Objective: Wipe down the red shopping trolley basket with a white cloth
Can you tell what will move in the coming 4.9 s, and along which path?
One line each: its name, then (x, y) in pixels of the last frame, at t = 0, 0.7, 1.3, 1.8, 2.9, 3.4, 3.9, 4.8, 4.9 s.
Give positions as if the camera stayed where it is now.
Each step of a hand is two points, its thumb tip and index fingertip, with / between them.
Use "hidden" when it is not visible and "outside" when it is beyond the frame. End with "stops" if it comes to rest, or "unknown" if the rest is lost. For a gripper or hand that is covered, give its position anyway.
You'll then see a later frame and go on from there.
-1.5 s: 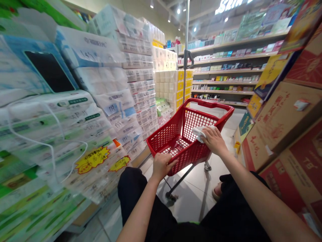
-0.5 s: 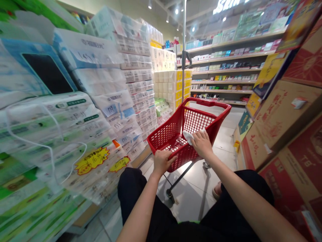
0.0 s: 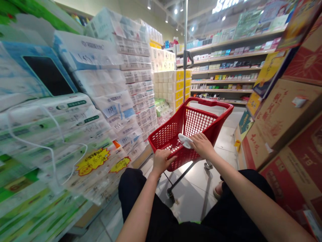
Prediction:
red shopping trolley: (188, 134) (190, 135) (191, 136) (196, 136) (194, 135) (194, 132) (193, 134) (196, 133) (197, 132)
white cloth: (186, 141) (172, 149) (211, 125) (182, 148) (195, 135) (183, 138) (201, 131) (202, 133) (191, 138)
left hand: (176, 157)/(170, 158) (176, 158)/(173, 158) (177, 158)/(171, 160) (178, 158)/(174, 158) (178, 149)/(178, 140) (178, 150)/(177, 141) (179, 150)/(178, 140) (185, 152)/(184, 139) (186, 152)/(184, 138)
right hand: (190, 142)/(189, 140) (175, 153)/(175, 151) (215, 129)/(213, 124) (185, 152)/(182, 147) (203, 141)/(195, 134) (183, 149)/(181, 138) (198, 144)/(200, 131) (200, 144)/(200, 132) (192, 149)/(190, 136)

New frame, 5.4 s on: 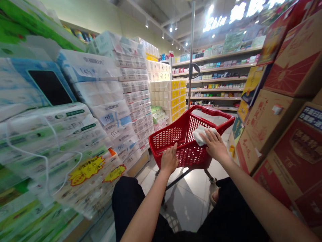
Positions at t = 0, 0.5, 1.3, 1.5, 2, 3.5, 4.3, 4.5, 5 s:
white cloth: (201, 135) (180, 145) (186, 144) (198, 139) (185, 146) (180, 157) (192, 153) (188, 158) (195, 157)
left hand: (176, 158)/(177, 144) (177, 159)/(177, 144) (177, 160)/(178, 145) (178, 160)/(179, 145) (178, 160)/(179, 145) (178, 166)/(174, 159) (185, 166)/(181, 160) (185, 165)/(182, 156) (180, 166)/(179, 154)
right hand: (208, 147)/(202, 134) (188, 158)/(180, 146) (194, 154)/(188, 141) (203, 147)/(198, 136) (192, 154)/(185, 143) (182, 169)/(178, 156) (191, 154)/(190, 156) (186, 163)/(186, 162) (194, 162)/(194, 160)

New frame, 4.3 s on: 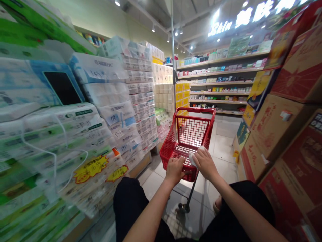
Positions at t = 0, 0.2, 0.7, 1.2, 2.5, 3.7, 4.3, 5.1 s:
white cloth: (195, 157) (191, 161) (198, 161) (177, 159) (197, 157) (198, 159) (189, 162) (172, 156)
left hand: (187, 170)/(184, 163) (187, 169)/(185, 159) (182, 169)/(182, 157) (176, 165)/(177, 153) (179, 164)/(175, 162) (184, 167)/(181, 165) (181, 162)/(184, 155) (175, 163)/(178, 160)
right hand: (194, 157)/(193, 159) (189, 166)/(189, 166) (197, 166)/(197, 163) (177, 164)/(177, 159) (203, 162)/(197, 159) (202, 166)/(198, 160) (198, 166)/(194, 159) (202, 168)/(197, 162)

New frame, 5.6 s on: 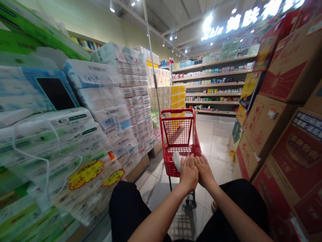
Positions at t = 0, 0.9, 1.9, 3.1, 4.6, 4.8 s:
red shopping trolley: (180, 143) (181, 143) (174, 145) stops
white cloth: (178, 161) (185, 163) (175, 155) (179, 159) (180, 159) (174, 153)
left hand: (195, 167)/(194, 156) (185, 168)/(182, 165) (170, 155)/(174, 152) (194, 169)/(195, 165) (196, 173)/(195, 165) (182, 160)/(183, 154)
right hand: (193, 166)/(189, 160) (192, 170)/(190, 163) (193, 172)/(195, 167) (192, 172)/(190, 159) (192, 171)/(195, 171) (194, 169)/(197, 169)

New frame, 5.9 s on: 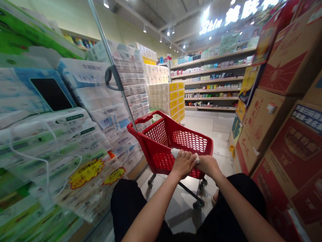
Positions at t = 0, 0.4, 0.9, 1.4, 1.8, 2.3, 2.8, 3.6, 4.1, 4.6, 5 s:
white cloth: (181, 155) (165, 147) (178, 153) (168, 147) (171, 151) (162, 146) (172, 149) (169, 150) (162, 149) (165, 148) (158, 147)
left hand: (197, 163)/(197, 157) (176, 151)/(176, 148) (195, 161)/(192, 154) (178, 152)/(179, 147) (184, 155)/(185, 149) (174, 150)/(174, 145) (183, 155)/(185, 149) (182, 153)/(181, 150) (174, 149)/(172, 149) (175, 154)/(176, 147) (169, 149)/(170, 147)
right hand: (195, 163)/(198, 164) (193, 162)/(200, 163) (194, 161)/(196, 162) (193, 161)/(200, 160) (184, 157)/(185, 154) (186, 156)/(192, 155) (186, 157)/(190, 155) (184, 157)/(189, 156) (183, 158)/(189, 156) (186, 157)/(191, 155) (181, 156)/(184, 150)

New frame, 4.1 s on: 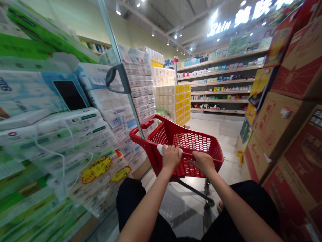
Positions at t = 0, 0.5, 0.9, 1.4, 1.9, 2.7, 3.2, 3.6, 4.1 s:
white cloth: (168, 150) (172, 149) (164, 148) (173, 152) (162, 148) (184, 154) (173, 150) (171, 150) (186, 165)
left hand: (181, 151)/(179, 151) (181, 156)/(183, 149) (175, 151)/(176, 148) (182, 155)/(184, 149) (175, 150)/(173, 150) (197, 159)/(197, 154) (184, 154)/(183, 153) (181, 153)/(181, 152) (189, 160)/(190, 152)
right hand: (189, 160)/(195, 159) (192, 159)/(197, 158) (187, 158)/(191, 153) (184, 158)/(188, 152) (183, 158)/(187, 154) (201, 161)/(204, 160) (198, 167)/(200, 166) (193, 173)/(197, 172) (199, 160)/(196, 158)

